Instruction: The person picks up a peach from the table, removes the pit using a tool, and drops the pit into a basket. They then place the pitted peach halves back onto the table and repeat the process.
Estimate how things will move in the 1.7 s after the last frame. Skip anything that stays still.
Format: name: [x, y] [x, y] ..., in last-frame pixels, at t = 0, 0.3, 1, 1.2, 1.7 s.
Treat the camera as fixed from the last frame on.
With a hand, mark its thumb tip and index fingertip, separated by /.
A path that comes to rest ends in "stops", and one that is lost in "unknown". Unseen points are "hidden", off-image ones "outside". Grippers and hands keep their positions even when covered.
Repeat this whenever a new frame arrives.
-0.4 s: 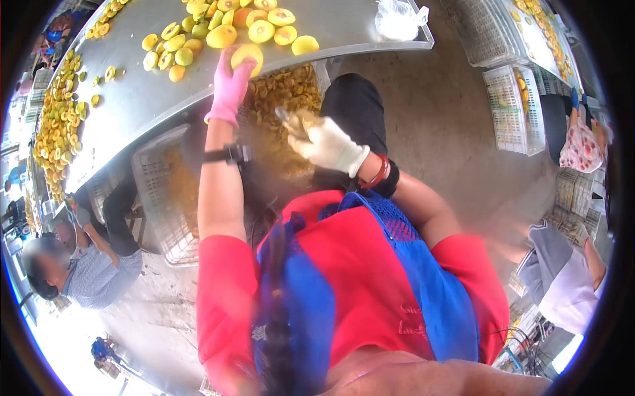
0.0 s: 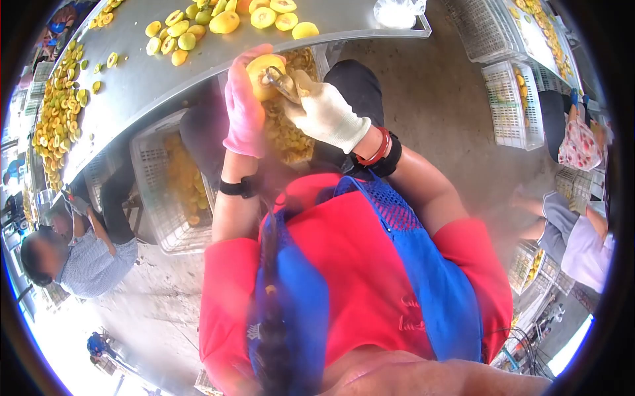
yellow peach half: [264, 75] [272, 75] [280, 86] [276, 89] [281, 89]
metal pitting tool: [284, 85] [287, 96] [282, 113] stops
left hand: [233, 66]/[264, 49] [231, 72]/[275, 55] [233, 71]/[288, 67] [231, 69]/[279, 72] [248, 83]/[283, 66]
right hand: [285, 104]/[289, 87] [284, 115]/[278, 91] [284, 132]/[290, 137] [285, 139]/[285, 144] [279, 143]/[269, 136]

